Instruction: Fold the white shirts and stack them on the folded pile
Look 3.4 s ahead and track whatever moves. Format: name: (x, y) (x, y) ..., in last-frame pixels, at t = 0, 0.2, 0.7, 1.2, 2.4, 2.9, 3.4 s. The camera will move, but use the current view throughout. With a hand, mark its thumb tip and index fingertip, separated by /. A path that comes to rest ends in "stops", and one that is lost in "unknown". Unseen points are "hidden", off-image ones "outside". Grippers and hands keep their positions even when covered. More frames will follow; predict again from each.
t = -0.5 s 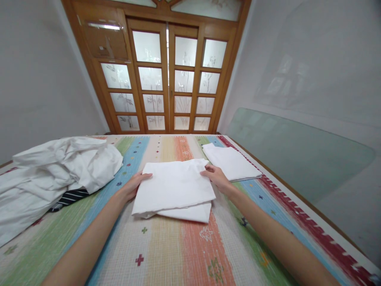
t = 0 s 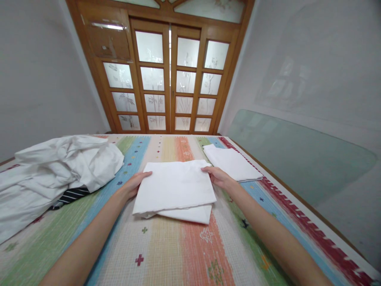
folded white shirt: (176, 190) (176, 188) (176, 185) (175, 181) (176, 184) stops
left hand: (154, 175)/(157, 175) (152, 172)/(156, 173) (153, 171)/(157, 174) (148, 180)/(152, 176) (154, 188)/(145, 165) (155, 180)/(152, 172) (166, 184)/(165, 173)
right hand: (200, 171)/(201, 169) (199, 169)/(200, 167) (196, 172)/(196, 170) (200, 177)/(197, 175) (198, 173)/(196, 168) (196, 166)/(196, 163) (203, 165)/(209, 153)

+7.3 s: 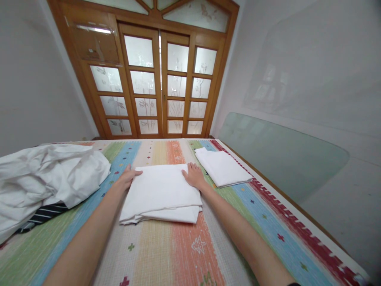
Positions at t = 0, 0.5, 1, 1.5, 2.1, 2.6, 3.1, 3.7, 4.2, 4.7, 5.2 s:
folded white shirt: (163, 191) (166, 191) (166, 193) (168, 192) (163, 194) (167, 196) (167, 197) (167, 203) (166, 204) (169, 206) (182, 214)
left hand: (143, 172)/(132, 163) (165, 172)/(165, 166) (154, 171)/(149, 165) (157, 175)/(154, 168) (169, 213)/(174, 198) (161, 203)/(163, 192) (182, 239)/(181, 209) (135, 185)/(132, 183) (141, 185)/(141, 188) (149, 192)/(151, 188) (145, 184)/(140, 172)
right hand: (183, 171)/(188, 164) (171, 172)/(169, 166) (171, 172)/(176, 164) (174, 173)/(174, 165) (178, 177)/(184, 170) (190, 185)/(195, 184) (184, 189)/(183, 186) (190, 193)/(186, 192) (188, 196)/(181, 188) (192, 199)/(181, 182) (200, 196)/(184, 183)

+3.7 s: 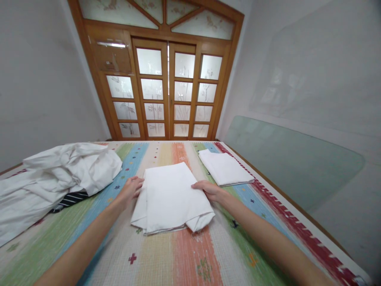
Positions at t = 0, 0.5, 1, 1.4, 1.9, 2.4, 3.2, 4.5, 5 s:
folded white shirt: (170, 197) (170, 197) (172, 199) (184, 207) (169, 224) (162, 199) (163, 196) (163, 198) (173, 190)
left hand: (144, 179)/(140, 178) (148, 180)/(148, 183) (155, 186)/(157, 183) (151, 179)/(148, 168) (168, 187)/(164, 184) (151, 176)/(147, 177) (149, 177)/(141, 179) (147, 191)/(142, 197) (159, 196)/(158, 181)
right hand: (191, 189)/(188, 188) (190, 191)/(184, 184) (193, 193)/(183, 179) (201, 192)/(187, 180) (190, 197)/(183, 189) unknown

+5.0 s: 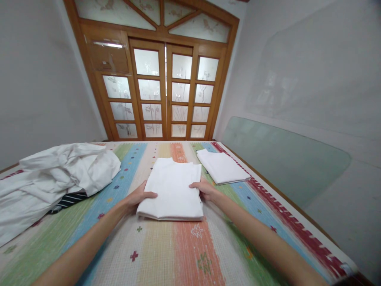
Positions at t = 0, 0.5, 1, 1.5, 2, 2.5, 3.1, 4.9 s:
folded white shirt: (173, 189) (199, 169) (226, 152) (226, 154) (224, 158) (222, 156) (224, 156) (212, 160)
left hand: (159, 194)/(157, 181) (179, 188)/(174, 168) (218, 167)/(206, 151) (219, 171)/(210, 156) (216, 172)/(208, 161) (224, 177)/(223, 167) (225, 183)/(223, 174) (89, 169)/(62, 164)
right hand: (190, 188)/(189, 177) (206, 173)/(205, 165) (234, 153)/(233, 146) (235, 156)/(235, 151) (234, 162)/(234, 158) (227, 161)/(225, 155) (224, 161)/(227, 157) (182, 180)/(181, 173)

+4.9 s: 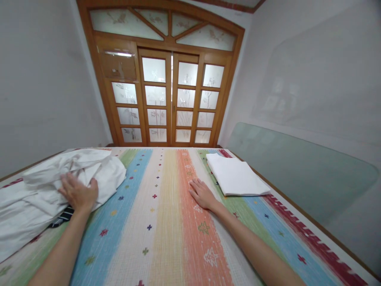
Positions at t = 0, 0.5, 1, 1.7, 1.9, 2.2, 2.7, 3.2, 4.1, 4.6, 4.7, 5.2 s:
white long-sleeved shirt: (80, 175) (79, 177) (80, 175) (139, 196) (145, 197) (159, 184) (175, 182) (165, 187) (162, 174) (164, 169) (168, 174) (172, 195)
left hand: (95, 178)/(68, 172) (89, 173)/(84, 174) (118, 168)/(117, 173) (193, 225)/(197, 221) (193, 217)/(189, 223) (166, 186)/(168, 175) (153, 172)/(152, 183) (141, 184)/(148, 186) (116, 143)/(117, 148) unknown
right hand: (190, 191)/(188, 184) (192, 191)/(189, 184) (192, 191)/(189, 184) (185, 191)/(182, 187) (187, 185)/(188, 183) (212, 170)/(213, 171) (224, 165)/(220, 172) (197, 201)/(192, 198) (213, 191)/(217, 187) (228, 133)/(228, 142) (230, 124)/(233, 132) (202, 163)/(203, 161)

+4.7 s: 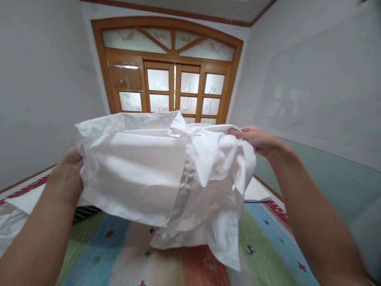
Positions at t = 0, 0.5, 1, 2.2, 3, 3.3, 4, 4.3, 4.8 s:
white long-sleeved shirt: (170, 179) (174, 199) (179, 204) (177, 202) (177, 203) (177, 205) (177, 203) (177, 205) (175, 200)
right hand: (227, 133)/(229, 140) (203, 169)/(204, 167) (204, 189)/(201, 184) (246, 192)/(246, 189) (255, 155)/(251, 152) (245, 186)/(242, 185) (216, 239)/(209, 216) (232, 226)/(231, 223) (222, 201)/(225, 209)

